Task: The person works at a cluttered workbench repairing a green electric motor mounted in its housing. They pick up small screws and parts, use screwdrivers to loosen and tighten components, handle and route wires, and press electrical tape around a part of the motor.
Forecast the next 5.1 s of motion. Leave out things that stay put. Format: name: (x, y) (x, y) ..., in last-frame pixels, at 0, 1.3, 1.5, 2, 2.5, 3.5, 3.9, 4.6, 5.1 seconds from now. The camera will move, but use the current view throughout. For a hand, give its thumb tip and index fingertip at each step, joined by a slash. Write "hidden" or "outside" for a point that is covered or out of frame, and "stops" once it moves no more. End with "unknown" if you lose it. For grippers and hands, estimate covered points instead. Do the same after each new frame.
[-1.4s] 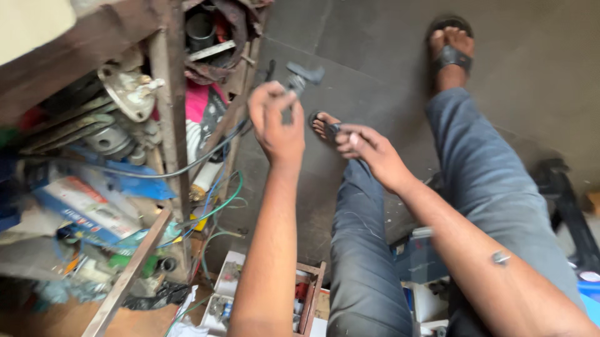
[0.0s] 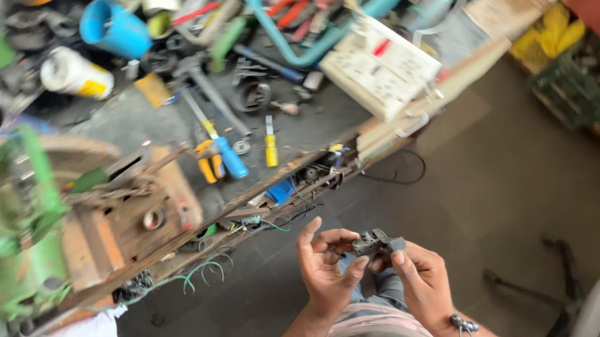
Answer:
black trigger switch: (377, 245) (313, 142) (314, 140) (313, 144) (315, 144) (317, 145) (316, 143) (329, 231) (329, 209)
small yellow screwdriver: (271, 145) (265, 139) (268, 137) (282, 139) (287, 142) (302, 153) (265, 145) (259, 162) hidden
left hand: (365, 261)/(319, 218) (270, 156)/(271, 151) (262, 139)/(259, 125) (280, 139)/(272, 119) (282, 137)/(275, 119) (297, 137)/(283, 118) (263, 132)/(251, 125) (328, 237)/(323, 214) (332, 211)/(331, 206)
right hand: (396, 255)/(380, 264) (315, 156)/(307, 134) (311, 155)/(304, 132) (310, 155)/(302, 138) (309, 154)/(302, 138) (311, 154)/(304, 138) (316, 158)/(303, 131) (328, 247)/(328, 217) (336, 248)/(347, 231)

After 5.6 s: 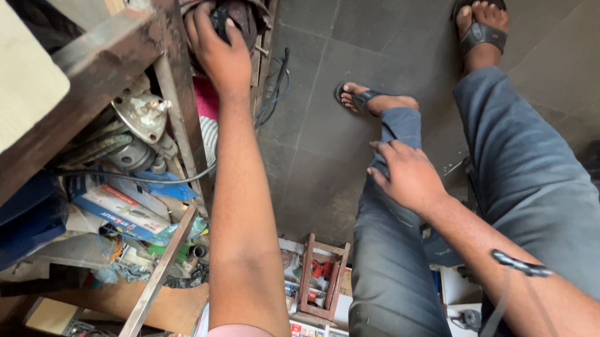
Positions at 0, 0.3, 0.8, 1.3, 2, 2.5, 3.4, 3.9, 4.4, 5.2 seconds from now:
left hand: (221, 16)/outside (171, 47)/(156, 44) (174, 32)/(164, 30) (161, 22)/(154, 23) (167, 22)/(155, 20) (198, 100)/(199, 78) (175, 43)/(159, 48) (165, 14)/(145, 17) (168, 24)/(149, 28) (177, 27)/(158, 31)
right hand: (373, 173)/(375, 144) (375, 165)/(378, 140) (373, 164)/(375, 141) (374, 162)/(377, 140) (365, 164)/(369, 142) (367, 160)/(371, 138) (362, 152)/(368, 133) (357, 153)/(363, 135) (353, 158)/(359, 140) (329, 151)/(329, 126)

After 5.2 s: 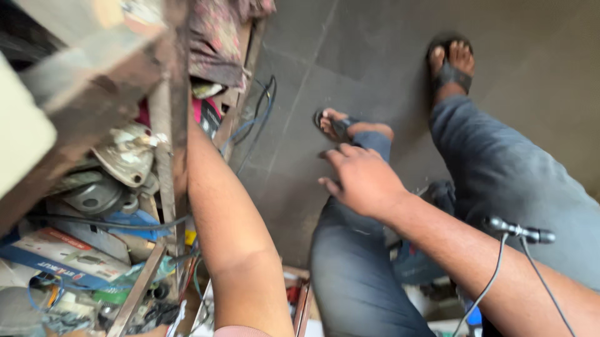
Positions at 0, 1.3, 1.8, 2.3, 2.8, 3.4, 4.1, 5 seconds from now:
left hand: (151, 38)/(126, 40) (214, 11)/outside (191, 33)/(176, 21) (182, 36)/(165, 24) (192, 14)/outside (145, 32)/(119, 17) (306, 202)/(300, 191) unknown

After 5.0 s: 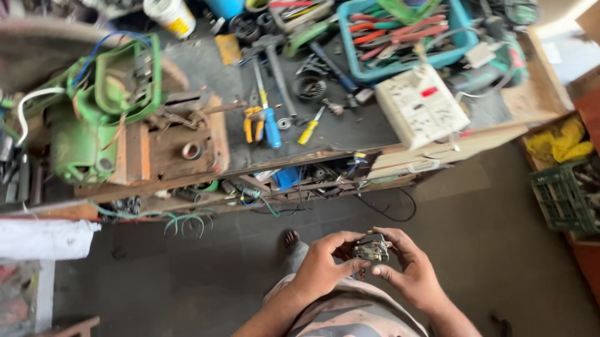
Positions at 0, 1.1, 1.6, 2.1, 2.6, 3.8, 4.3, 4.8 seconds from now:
switch block with metal terminals: (371, 248) (330, 133) stops
green-handled screwdriver: hidden hidden hidden hidden outside hidden (277, 107) (304, 99)
left hand: (365, 266)/(363, 239) (280, 163)/(284, 152) (240, 163)/(236, 153) (205, 160)/(199, 151) (93, 199)/(89, 197) (124, 200)/(126, 191) (303, 130)/(302, 117) (316, 124)/(315, 113)
right hand: (374, 267)/(375, 236) (353, 146)/(349, 120) (345, 135)/(338, 130) (324, 139)/(321, 135) (277, 158)/(276, 155) (283, 197)/(287, 186) (333, 151)/(339, 127) (340, 146)/(336, 129)

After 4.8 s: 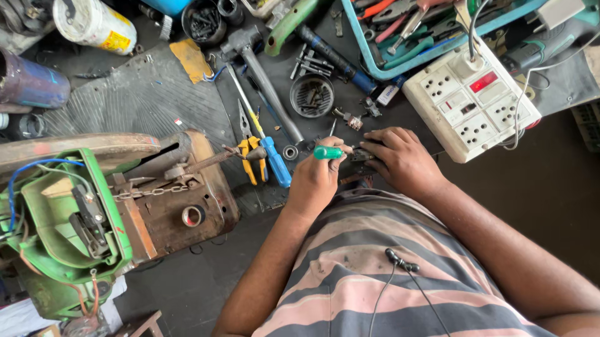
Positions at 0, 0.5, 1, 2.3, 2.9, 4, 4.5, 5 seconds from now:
green-handled screwdriver: (330, 153) (337, 152) (342, 151) (345, 138) (363, 151) (340, 140) (309, 133) (309, 149)
left hand: (341, 154)/(338, 143) (345, 153)/(343, 144) (349, 154)/(348, 142) (359, 154)/(354, 141) (361, 158)/(358, 147) (356, 148)/(345, 142) (336, 147)/(322, 146) (336, 152)/(324, 149)
right hand: (372, 165)/(363, 145) (371, 167)/(364, 147) (372, 167)/(364, 147) (359, 156)/(356, 144) (361, 156)/(359, 145) (359, 158)/(357, 146) (356, 159)/(356, 150) (355, 161)/(355, 148)

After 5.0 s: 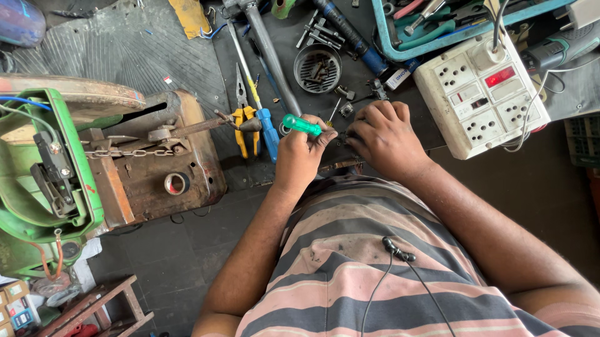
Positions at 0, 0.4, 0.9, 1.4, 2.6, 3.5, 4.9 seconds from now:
switch block with metal terminals: (349, 139) (349, 136) (351, 137) (361, 137) hidden (366, 124) (366, 124)
green-handled screwdriver: (306, 126) (314, 112) (321, 119) (332, 103) stops
small screw and terminal piece: hidden hidden hidden hidden (320, 161) (341, 164) (345, 170)
left hand: (334, 133)/(322, 128) (340, 131)/(326, 115) (314, 134)/(311, 116) (344, 138)/(349, 132) (318, 160)/(324, 158) (330, 172)/(332, 165) (340, 174)/(339, 169)
right hand: (352, 144)/(354, 131) (351, 138)/(355, 126) (358, 135)/(353, 124) (363, 150)/(365, 120) (346, 149)/(339, 142) (356, 168)/(355, 158) (351, 178)/(346, 169)

